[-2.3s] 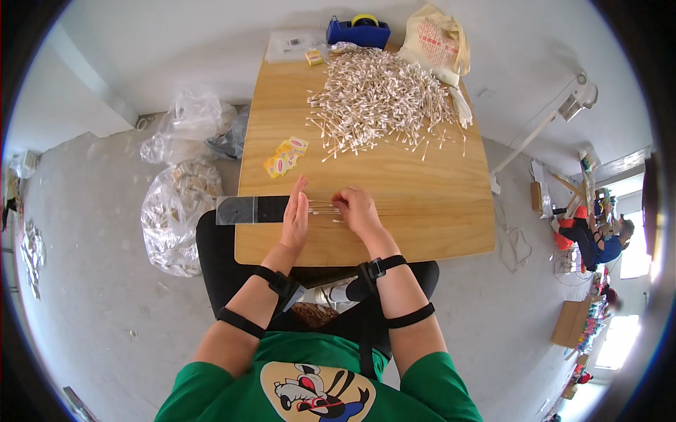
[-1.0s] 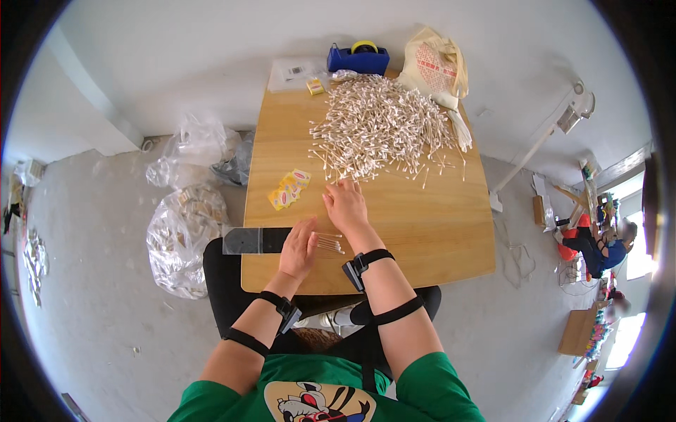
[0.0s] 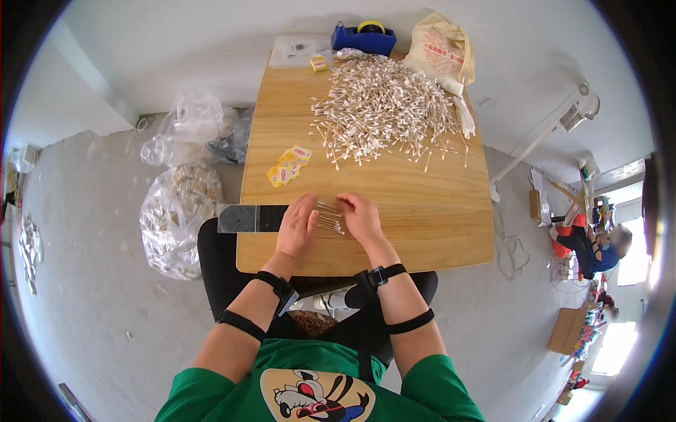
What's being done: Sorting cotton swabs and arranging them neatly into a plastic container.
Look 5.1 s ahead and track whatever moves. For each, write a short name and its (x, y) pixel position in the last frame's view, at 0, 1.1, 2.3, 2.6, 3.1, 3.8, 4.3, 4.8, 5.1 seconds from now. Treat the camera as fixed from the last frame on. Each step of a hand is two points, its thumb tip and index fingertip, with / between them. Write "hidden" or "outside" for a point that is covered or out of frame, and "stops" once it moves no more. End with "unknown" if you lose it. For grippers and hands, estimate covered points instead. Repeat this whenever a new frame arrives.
right hand: (344, 203)/(340, 198) (338, 180)/(337, 170) (349, 195)/(350, 194) (355, 193)/(356, 192) (357, 173)/(357, 166) (349, 169)/(349, 163) (353, 199)/(352, 195) (356, 178)/(352, 167) (344, 192)/(342, 190)

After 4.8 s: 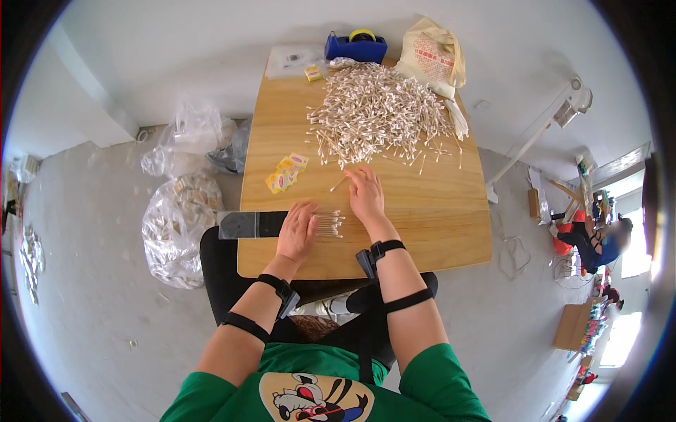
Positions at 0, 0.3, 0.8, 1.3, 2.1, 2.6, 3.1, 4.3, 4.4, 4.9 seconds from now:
left hand: (316, 217)/(314, 205) (311, 216)/(311, 206) (300, 204)/(303, 189) (303, 205)/(304, 190) (318, 227)/(315, 203) stops
right hand: (353, 184)/(348, 173) (341, 198)/(339, 197) (338, 205)/(336, 194) (343, 202)/(334, 194) (343, 230)/(339, 235) (338, 231)/(340, 231) (357, 236)/(360, 235) (339, 243)/(338, 240) stops

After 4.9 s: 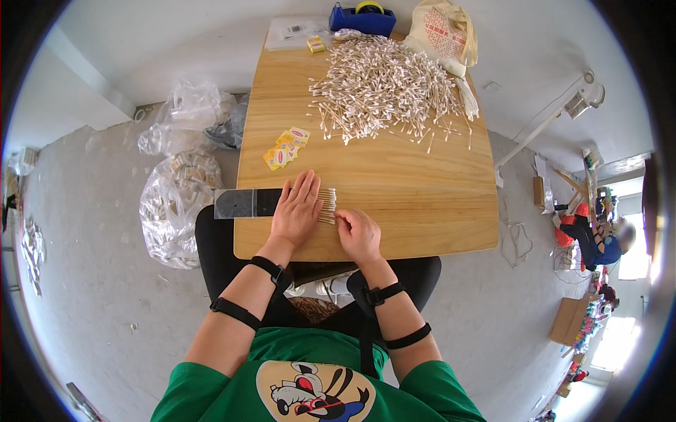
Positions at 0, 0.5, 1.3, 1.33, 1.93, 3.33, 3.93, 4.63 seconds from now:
right hand: (340, 217)/(339, 214) (352, 211)/(352, 210) (342, 220)/(340, 218) (342, 221)/(340, 219) (341, 218)/(338, 215) (342, 206)/(339, 200) (326, 220)/(334, 192) (324, 213)/(332, 186)

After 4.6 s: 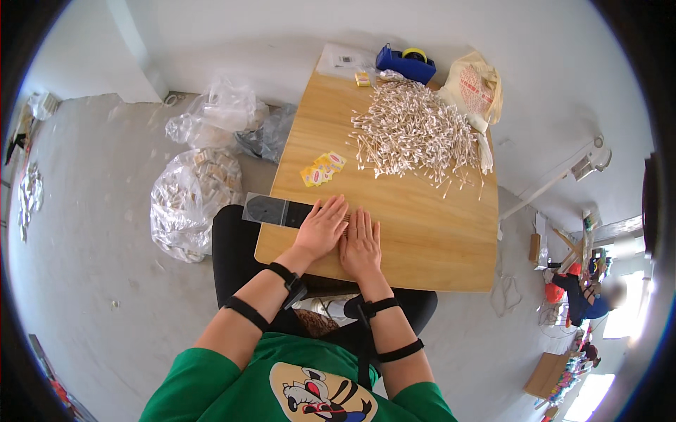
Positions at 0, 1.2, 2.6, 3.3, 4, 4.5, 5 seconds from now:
yellow label card: (336, 160) (336, 160) (336, 160) (341, 162) (345, 164) (312, 198) (292, 211)
left hand: (342, 223)/(343, 201) (281, 217)/(276, 219) (249, 188)/(270, 176) (267, 192)/(283, 182) stops
right hand: (343, 236)/(355, 212) (300, 226)/(307, 200) (294, 208)/(304, 188) (338, 167)/(349, 160) (346, 162)/(351, 165) (319, 196)/(325, 200) (303, 212)/(309, 212)

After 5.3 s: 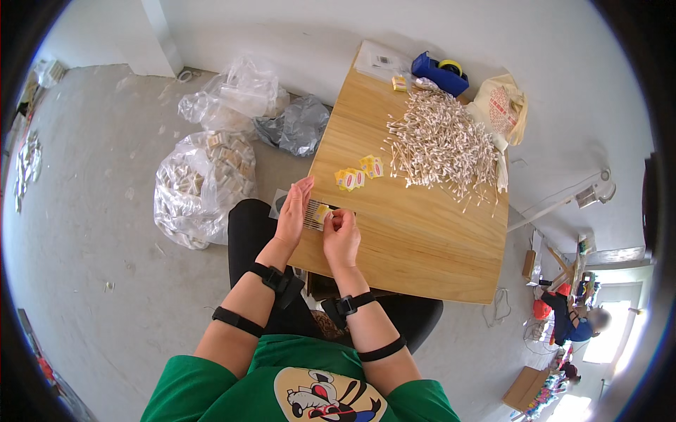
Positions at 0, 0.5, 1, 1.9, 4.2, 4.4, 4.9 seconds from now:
bunch of cotton swabs: hidden hidden hidden hidden (404, 204) (386, 217) (382, 228)
left hand: (293, 184)/(310, 178) (292, 184)/(310, 178) (292, 184)/(310, 178) (273, 181)/(295, 172) (363, 237)/(366, 223) (364, 237)/(368, 219) (361, 236)/(363, 229)
right hand: (329, 214)/(335, 214) (327, 213)/(334, 213) (325, 212)/(335, 209) (316, 211)/(328, 209) (402, 223)/(403, 210) (393, 237)/(395, 222) (398, 236)/(400, 234)

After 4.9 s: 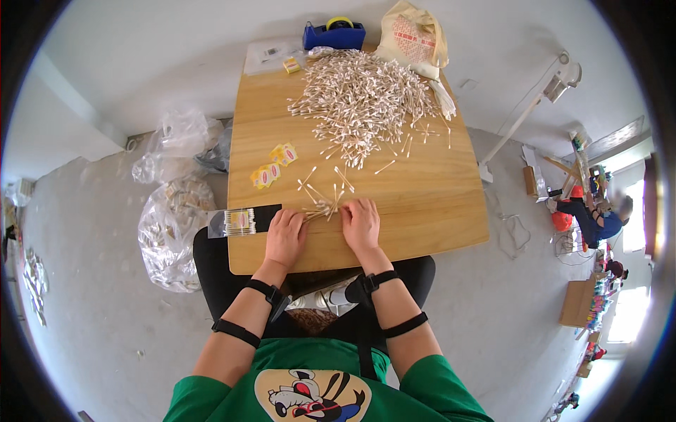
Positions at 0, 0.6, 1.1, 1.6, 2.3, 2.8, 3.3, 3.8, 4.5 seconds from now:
bunch of cotton swabs: (323, 208) (314, 208) (309, 216) (316, 220) stops
left hand: (306, 224)/(303, 216) (294, 216)/(294, 215) (293, 217)/(293, 213) (300, 223)/(302, 218) (304, 228)/(302, 224) (301, 226)/(301, 222) (301, 222)/(299, 218) (306, 226)/(302, 222) (302, 220)/(298, 219)
right hand: (346, 209)/(346, 207) (344, 216)/(344, 210) (329, 227)/(329, 223) (331, 230)/(330, 229) (333, 225)/(333, 223) (342, 215)/(342, 213) (337, 221)/(338, 218) stops

